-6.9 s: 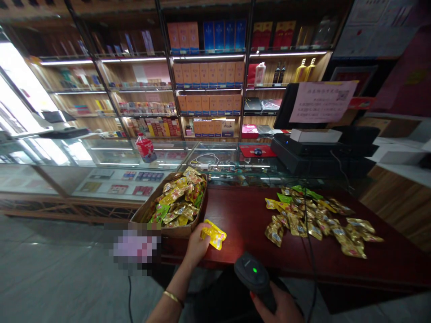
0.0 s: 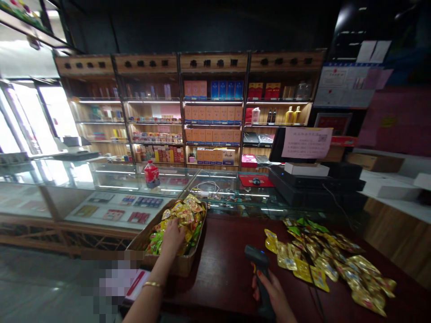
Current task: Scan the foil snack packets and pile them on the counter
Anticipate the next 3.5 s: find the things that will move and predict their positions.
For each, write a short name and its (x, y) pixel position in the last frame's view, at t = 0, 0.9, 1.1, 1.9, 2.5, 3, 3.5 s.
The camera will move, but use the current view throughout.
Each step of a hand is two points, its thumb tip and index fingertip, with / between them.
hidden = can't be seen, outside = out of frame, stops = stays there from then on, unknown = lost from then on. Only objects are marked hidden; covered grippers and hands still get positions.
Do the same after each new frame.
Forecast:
black handheld barcode scanner: (259, 267) (260, 268) (260, 267) (256, 270) (261, 291) (258, 291) (261, 292)
left hand: (179, 226)/(179, 218) (218, 257)/(212, 247) (217, 255)/(213, 248) (213, 253)/(213, 251) (212, 254)/(210, 249) (220, 260)/(218, 255) (221, 259)/(219, 254)
right hand: (258, 270)/(253, 269) (259, 271)/(253, 271) (259, 272)/(254, 272) (254, 278)/(252, 288) (258, 306)/(259, 319) (259, 306)/(257, 311) (261, 304)/(257, 312)

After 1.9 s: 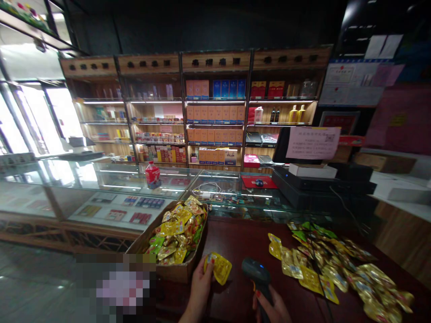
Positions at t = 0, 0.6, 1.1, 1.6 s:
black handheld barcode scanner: (259, 278) (264, 302) (261, 303) (265, 305)
left hand: (214, 259)/(214, 257) (213, 260)/(211, 254) (222, 266)/(219, 261) (222, 265)/(220, 259)
right hand: (257, 288)/(255, 298) (261, 321)/outside (262, 322)/outside (266, 320)/outside

